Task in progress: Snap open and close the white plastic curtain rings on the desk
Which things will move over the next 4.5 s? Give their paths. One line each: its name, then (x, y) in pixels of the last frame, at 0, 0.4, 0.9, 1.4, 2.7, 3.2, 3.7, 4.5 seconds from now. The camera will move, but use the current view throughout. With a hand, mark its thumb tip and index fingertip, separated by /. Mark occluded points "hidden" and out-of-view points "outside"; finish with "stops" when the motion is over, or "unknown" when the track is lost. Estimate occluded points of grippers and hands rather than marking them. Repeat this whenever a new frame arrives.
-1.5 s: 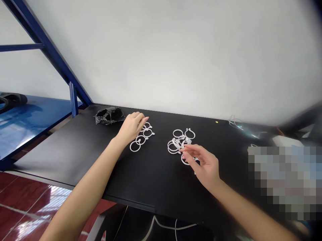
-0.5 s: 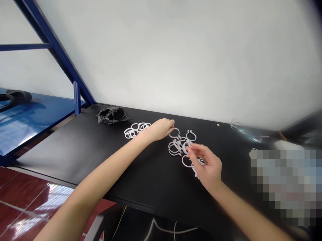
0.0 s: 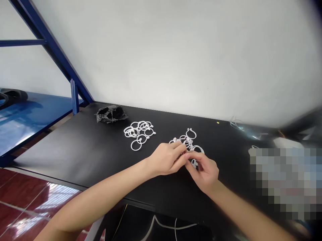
white plastic curtain ring: (191, 134) (191, 134) (194, 135) (201, 131) hidden (155, 128) (153, 130) (150, 134)
white plastic curtain ring: (198, 151) (198, 151) (198, 151) (198, 151) (198, 151) (198, 151) (199, 149) (186, 153)
left hand: (187, 152)/(184, 154) (181, 149)/(176, 153) (157, 129)/(152, 129) (182, 138)/(184, 135) (189, 196)/(180, 180) (162, 127)/(159, 129) (159, 127)/(157, 127) (184, 151)/(181, 160)
right hand: (185, 158)/(184, 157) (184, 160)/(184, 155) (200, 137)/(195, 135) (202, 141)/(198, 137) (180, 186)/(177, 192) (195, 146)/(198, 143) (201, 145)/(202, 148) (191, 150)/(189, 150)

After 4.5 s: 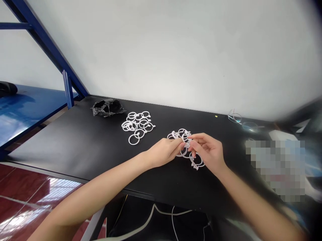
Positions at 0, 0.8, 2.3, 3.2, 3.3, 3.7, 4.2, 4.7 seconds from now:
white plastic curtain ring: (185, 145) (180, 168) hidden (154, 134) stops
white plastic curtain ring: (186, 153) (186, 153) (185, 145) (181, 157) (181, 156) (181, 153) (170, 143) (159, 133)
white plastic curtain ring: (197, 159) (197, 159) (197, 159) hidden hidden hidden (193, 158) (188, 149)
left hand: (183, 143)/(180, 152) (191, 195)/(180, 168) (177, 131)/(175, 136) (180, 158)/(179, 160) (179, 160)/(179, 161) (180, 152)/(176, 156) (163, 129)/(161, 127) (193, 160)/(189, 134)
right hand: (190, 143)/(188, 142) (183, 172)/(181, 172) (181, 149)/(184, 152) (182, 161)/(179, 162) (181, 163)/(179, 164) (183, 158)/(180, 158) (193, 158)/(195, 159) (185, 146)/(188, 147)

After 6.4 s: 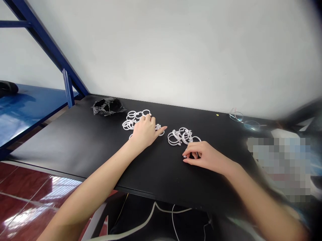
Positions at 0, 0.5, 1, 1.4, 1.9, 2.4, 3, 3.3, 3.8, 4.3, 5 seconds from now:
white plastic curtain ring: (190, 156) (185, 147) (183, 149) (160, 128) (161, 129) (162, 129) hidden hidden hidden hidden hidden
white plastic curtain ring: (196, 141) (196, 141) (196, 141) (196, 142) (198, 136) (184, 144) (173, 138) hidden hidden hidden hidden
white plastic curtain ring: hidden hidden hidden hidden hidden hidden hidden (187, 137) (198, 132) (183, 142) (181, 151)
left hand: (165, 126)/(153, 124) (192, 152)/(189, 147) (183, 146)/(180, 156) (169, 130)/(162, 128) (170, 125)/(168, 125) (188, 154)/(189, 138) (178, 144)/(179, 134) (159, 127)/(157, 125) (175, 131)/(174, 124) (185, 143)/(185, 147) (180, 149)/(175, 153)
right hand: (184, 160)/(184, 160) (186, 149)/(187, 147) (184, 151)/(183, 152) (198, 140)/(199, 139) (196, 142)/(197, 133) (189, 143)/(188, 143) (195, 141)/(189, 137) (186, 142)/(189, 142) (195, 136)/(196, 140) (183, 151)/(181, 154) (180, 154)/(179, 156)

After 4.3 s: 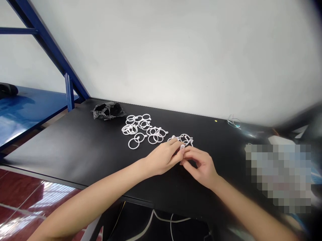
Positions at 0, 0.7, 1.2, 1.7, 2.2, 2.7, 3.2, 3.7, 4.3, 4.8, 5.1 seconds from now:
white plastic curtain ring: (183, 149) (181, 158) (180, 157) hidden hidden hidden hidden hidden hidden hidden hidden
white plastic curtain ring: hidden hidden hidden hidden (187, 145) (194, 134) (178, 147) (177, 157) (176, 153) (178, 149) hidden
left hand: (185, 150)/(185, 154) (180, 155)/(174, 160) (178, 155)/(174, 160) (164, 129)/(160, 128) (173, 140)/(172, 137) (176, 148)/(176, 142) (181, 137)/(188, 149) (185, 143)/(176, 166) (185, 145)/(176, 157) (185, 154)/(173, 151) (166, 133)/(155, 131)
right hand: (183, 158)/(180, 161) (180, 160)/(179, 163) (179, 159)/(179, 162) (185, 150)/(186, 147) (188, 147)/(188, 147) (195, 142)/(196, 140) (181, 159)/(173, 159) (185, 153)/(181, 147) (183, 154)/(183, 155) (184, 154)/(184, 148) (180, 152)/(177, 150)

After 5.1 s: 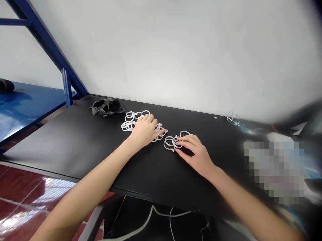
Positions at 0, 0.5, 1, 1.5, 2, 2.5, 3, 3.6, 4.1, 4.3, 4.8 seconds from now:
white plastic curtain ring: (179, 143) (183, 137) (177, 148) (176, 152) (170, 137) hidden hidden hidden hidden hidden hidden
white plastic curtain ring: (170, 141) (170, 141) (170, 141) (170, 141) (171, 142) (172, 142) (178, 147) (179, 148) hidden hidden hidden
white plastic curtain ring: (169, 145) (169, 145) (169, 145) (169, 145) (169, 145) (169, 145) hidden hidden (169, 149) (171, 145) (180, 147)
left hand: (165, 130)/(155, 128) (175, 133)/(172, 134) (178, 142)/(169, 153) (186, 155)/(176, 152) (175, 136)/(168, 139) (157, 122)/(153, 121) (186, 149)/(179, 143) (178, 142)/(172, 148) (166, 129)/(160, 128) (171, 131)/(166, 129) (180, 144)/(175, 149)
right hand: (179, 147)/(176, 146) (183, 145)/(181, 147) (186, 144)/(183, 137) (181, 152)/(181, 153) (179, 148)/(178, 142) (180, 147)/(174, 145) (182, 149)/(180, 148) (178, 151)/(177, 149) (177, 151)/(176, 153) (179, 148)/(177, 149) (181, 150)/(179, 149)

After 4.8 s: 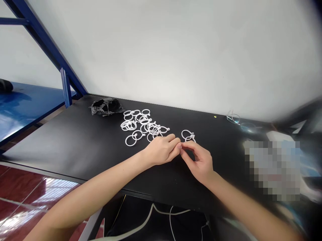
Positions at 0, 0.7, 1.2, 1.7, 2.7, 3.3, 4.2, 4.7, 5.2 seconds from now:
white plastic curtain ring: (180, 147) (169, 135) (172, 135) (172, 135) (172, 135) (172, 135) (172, 135) (172, 135) hidden
white plastic curtain ring: (190, 140) (190, 140) (184, 143) (182, 148) (177, 143) (174, 140) hidden hidden hidden
white plastic curtain ring: (187, 134) (187, 134) (184, 135) (186, 138) (188, 138) (187, 138) (181, 147) (180, 159) hidden
left hand: (180, 144)/(175, 149) (171, 131)/(166, 134) (176, 140)/(174, 140) (182, 154)/(177, 151) (184, 145)/(182, 141) (182, 143)/(176, 139) (186, 151)/(181, 143) (177, 159)/(176, 158) (175, 135)/(169, 134)
right hand: (181, 150)/(179, 148) (195, 139)/(190, 135) (191, 140)/(188, 139) (193, 141)/(191, 142) (185, 145)/(184, 145) (187, 141)/(186, 142) (184, 150)/(180, 149) (181, 162)/(176, 163) (183, 144)/(182, 138)

